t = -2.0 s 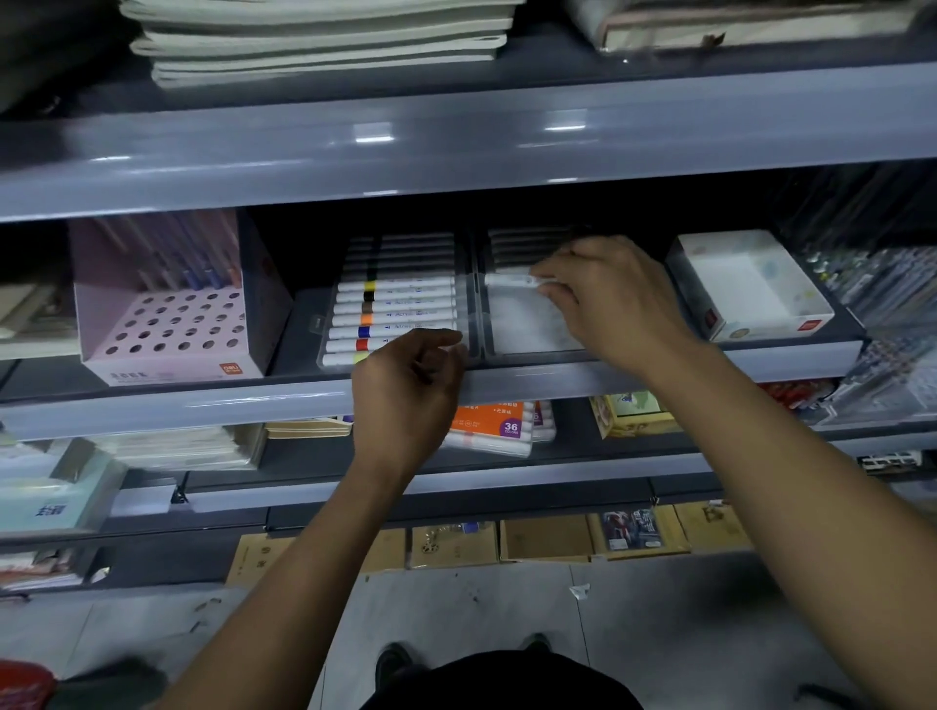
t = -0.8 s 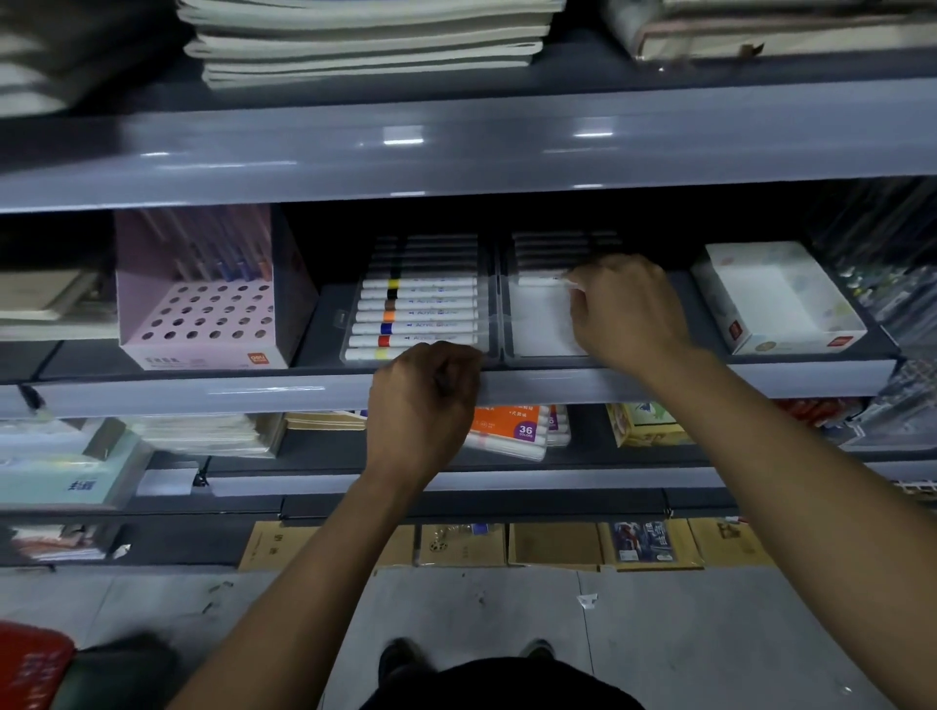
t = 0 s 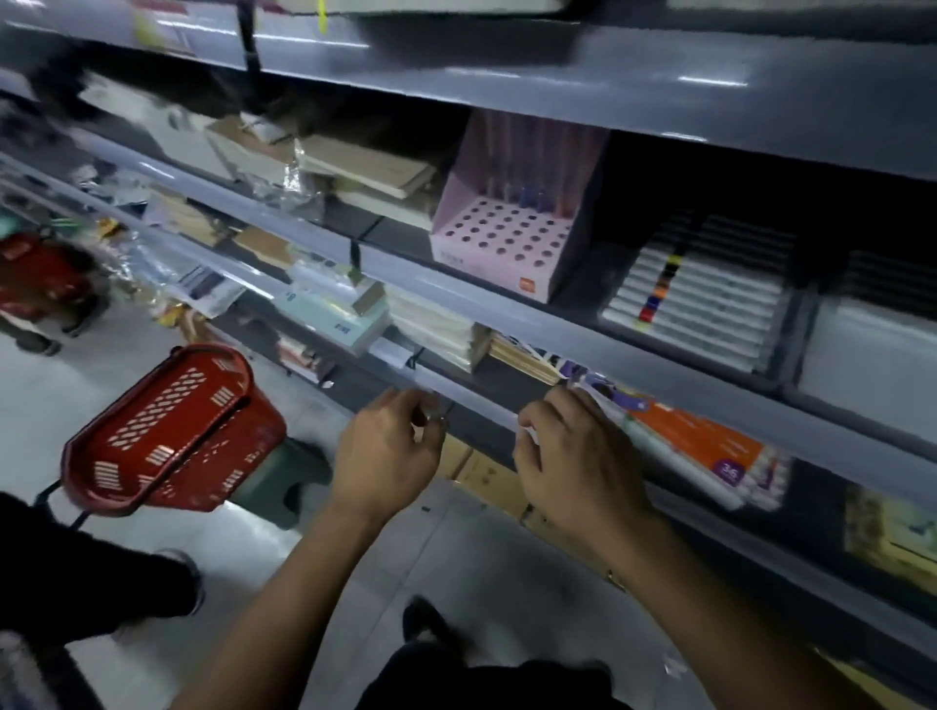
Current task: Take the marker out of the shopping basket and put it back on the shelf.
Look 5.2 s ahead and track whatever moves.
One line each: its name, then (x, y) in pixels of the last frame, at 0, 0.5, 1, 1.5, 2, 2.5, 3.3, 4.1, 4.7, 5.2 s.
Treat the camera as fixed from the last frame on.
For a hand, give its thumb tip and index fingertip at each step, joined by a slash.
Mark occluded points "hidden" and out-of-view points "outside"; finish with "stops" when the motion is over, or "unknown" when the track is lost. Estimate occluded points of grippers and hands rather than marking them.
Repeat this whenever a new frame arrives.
left hand: (432, 416)/(437, 408) (184, 456)/(185, 446) (57, 468)/(56, 459) (36, 416)/(36, 421) (23, 423)/(25, 431) (107, 451)/(107, 446) (164, 478)/(165, 473) (152, 476)/(160, 474) (156, 464)/(160, 471) (163, 481)/(171, 479)
right hand: (523, 430)/(529, 432) (294, 436)/(308, 439) (155, 431)/(173, 431) (101, 377)/(114, 377) (94, 392)/(106, 394) (159, 437)/(155, 444) (203, 482)/(210, 487) (194, 485)/(203, 488) (173, 476)/(162, 475) (191, 481)/(200, 483)

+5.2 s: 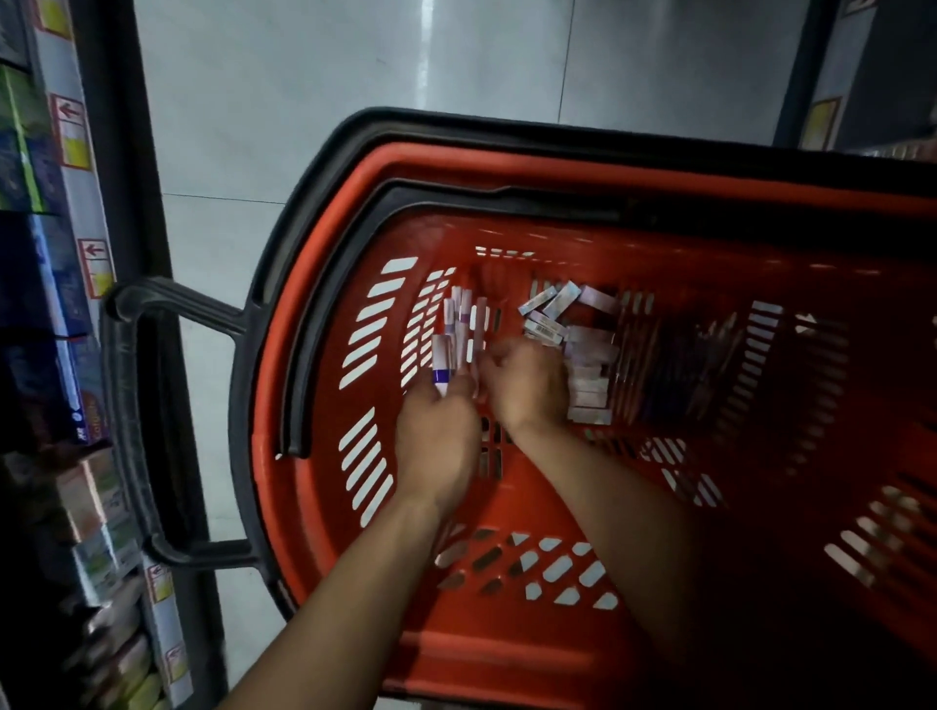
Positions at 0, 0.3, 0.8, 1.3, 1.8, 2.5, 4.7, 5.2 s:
left hand: (455, 365)/(469, 368) (461, 370)/(475, 367) (460, 352)/(475, 374) (461, 363)/(470, 393) (503, 348)/(484, 373) (470, 365)/(465, 386) unknown
right hand: (484, 346)/(490, 361) (487, 350)/(493, 363) (494, 404)/(476, 403) (462, 329)/(473, 347) (490, 418)/(491, 415) (451, 336)/(456, 354) unknown

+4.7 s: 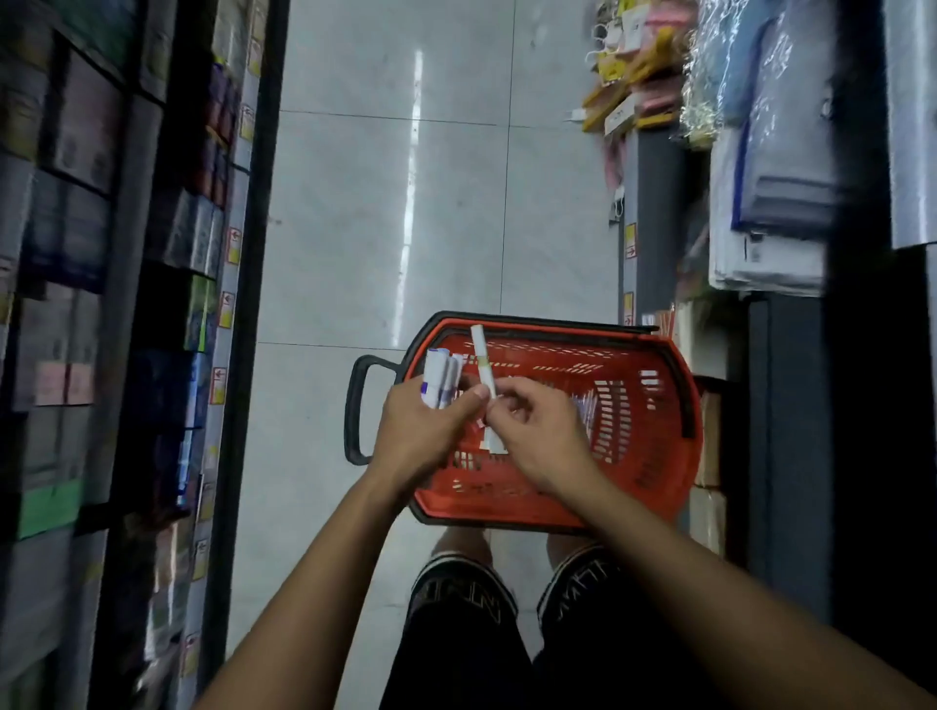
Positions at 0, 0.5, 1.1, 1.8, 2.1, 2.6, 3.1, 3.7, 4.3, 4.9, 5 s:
white marker with olive band: (485, 373) (545, 549) outside hidden hidden hidden hidden hidden hidden hidden hidden
white marker with indigo band: (432, 384) (447, 475) outside outside outside hidden hidden hidden hidden hidden hidden
left hand: (483, 389)/(478, 395) (524, 504)/(513, 505) outside outside unknown
right hand: (487, 403)/(484, 396) (529, 522)/(519, 504) outside outside outside unknown

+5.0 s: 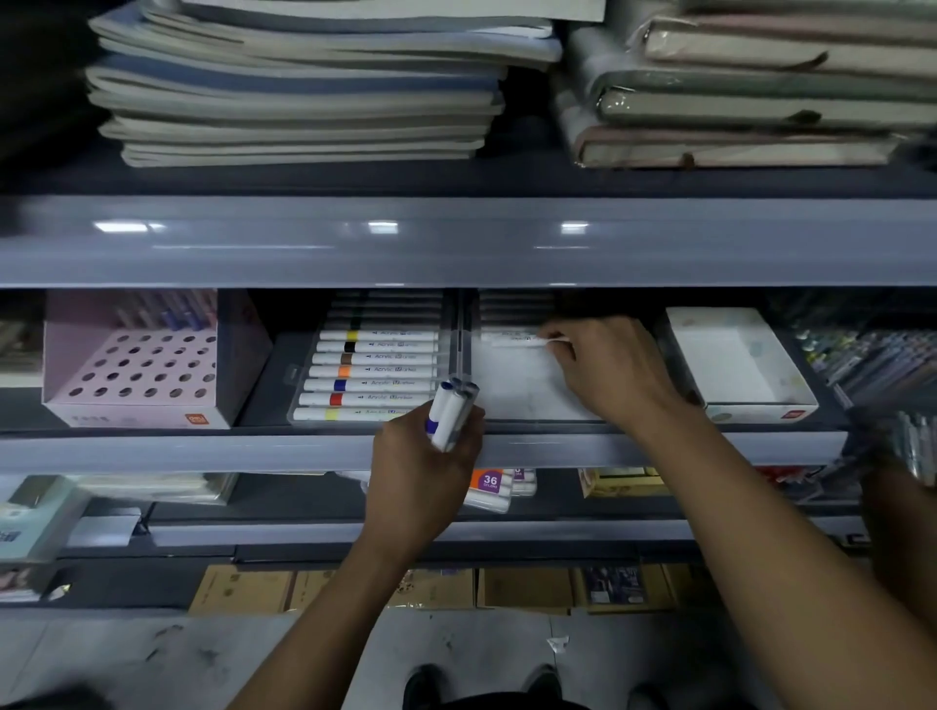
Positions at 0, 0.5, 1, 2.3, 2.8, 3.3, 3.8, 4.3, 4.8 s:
white marker with olive band: (530, 340) (526, 353) (528, 348) (557, 337) stops
white marker with magenta band: hidden hidden hidden (484, 429) (503, 423) (528, 388) (546, 372) (531, 379) (524, 358)
white marker with light blue band: hidden hidden hidden (460, 428) (469, 425) (454, 429) (437, 394) (437, 396) (450, 407)
white marker with indigo band: (439, 416) (439, 422) (437, 421) (440, 427) (452, 421) (430, 422) (416, 393) (417, 395) (431, 403)
left hand: (472, 415)/(458, 451) (477, 420)/(461, 453) (473, 420)/(460, 453) (481, 394)/(510, 407) (500, 393)/(516, 387) (471, 386)/(487, 385) (479, 392)/(472, 410) (470, 389)/(460, 411) (472, 404)/(458, 433)
right hand: (552, 339)/(535, 327) (554, 347)/(541, 359) (569, 357)/(549, 359) (515, 392)/(504, 390) (498, 382)/(512, 381) (561, 349)/(546, 351) (556, 381)/(567, 330) (547, 385)/(536, 371) (555, 372)/(531, 363)

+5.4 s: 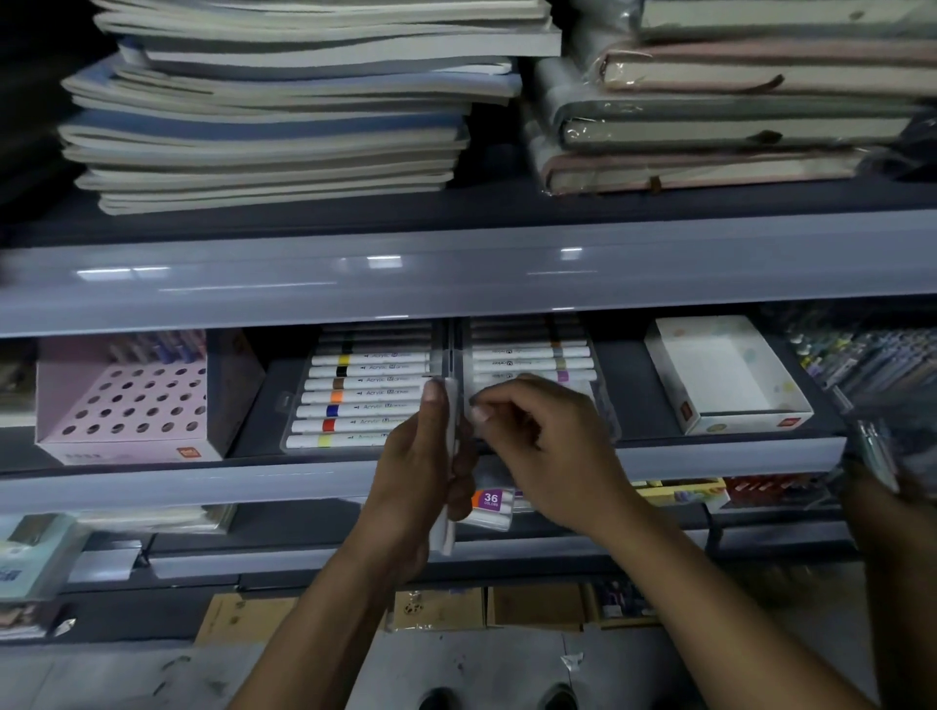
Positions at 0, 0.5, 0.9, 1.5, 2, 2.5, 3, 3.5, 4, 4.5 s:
white marker with pale band: (451, 457) (497, 428) (513, 418) (526, 384) (510, 379) (508, 389) stops
white marker with gray-blue band: hidden hidden hidden hidden hidden hidden (452, 460) (513, 420) (516, 424) (511, 392)
white marker with light blue band: (443, 451) (445, 469) (418, 449) (424, 421) (451, 425) (449, 429) (438, 421) (435, 448) (436, 417) hidden
white marker with indigo band: (422, 427) (423, 427) (390, 421) (403, 420) (436, 425) (433, 428) (423, 421) (420, 436) (423, 421) (442, 429)
left hand: (432, 381)/(474, 449) (459, 402)/(467, 441) (449, 404)/(446, 437) (444, 400)/(446, 430) (469, 420)/(460, 448) (466, 422)/(454, 445) (456, 413)/(482, 421) (455, 422)/(485, 448) (471, 416)/(479, 423) (470, 432)/(462, 452)
right hand: (479, 409)/(475, 408) (508, 388)/(505, 400) (533, 409)/(535, 395) (542, 390)/(532, 376) (535, 384)/(533, 384) (559, 416)/(532, 397) (516, 399)/(507, 389) (556, 382)/(546, 382) (512, 430)/(505, 411) (536, 404)/(519, 389)

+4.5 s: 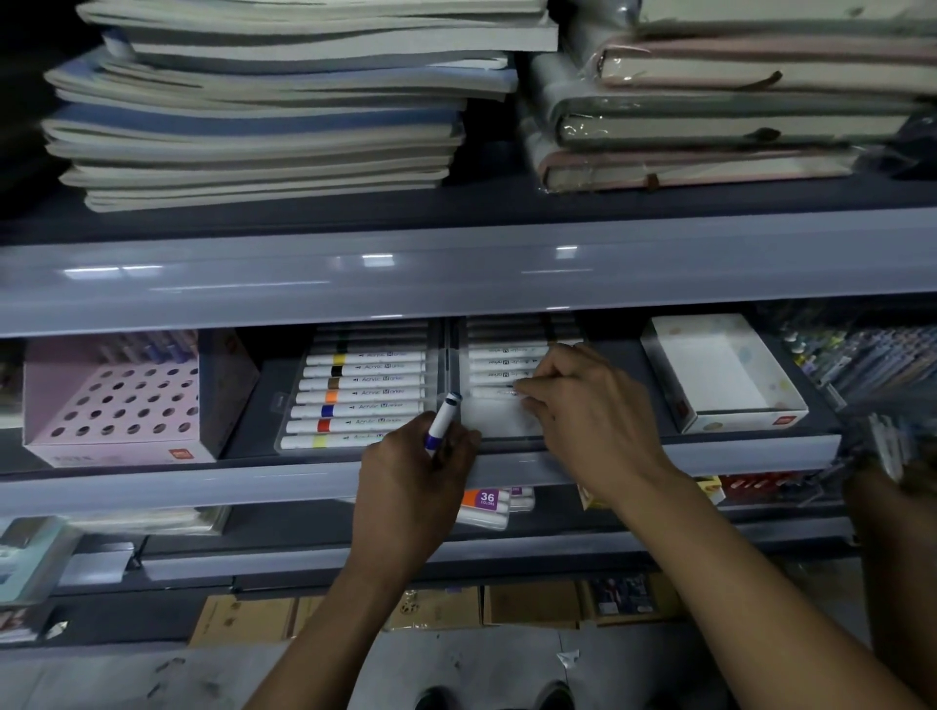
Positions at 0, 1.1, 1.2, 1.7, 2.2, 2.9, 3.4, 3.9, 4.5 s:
white marker with light blue band: hidden (441, 415) (452, 433) (525, 408) (524, 422) (517, 417) (515, 421) hidden hidden
white marker with indigo band: (439, 429) (424, 421) (431, 438) (430, 442) (421, 425) (431, 430) (432, 428) (483, 452) (503, 423)
left hand: (468, 432)/(459, 453) (446, 413)/(436, 428) (457, 410)/(463, 425) (458, 421)/(473, 452) (454, 418)/(465, 434) (449, 427)/(445, 460) (450, 426)/(439, 466) (493, 464)/(501, 487) (473, 436)/(476, 430)
right hand: (534, 404)/(516, 388) (535, 427)/(522, 398) (527, 407)/(519, 390) (558, 370)/(544, 385) (536, 424)/(532, 398) (543, 427)/(528, 409) (557, 434)/(534, 421) (486, 429)/(480, 424) (571, 392)/(569, 399)

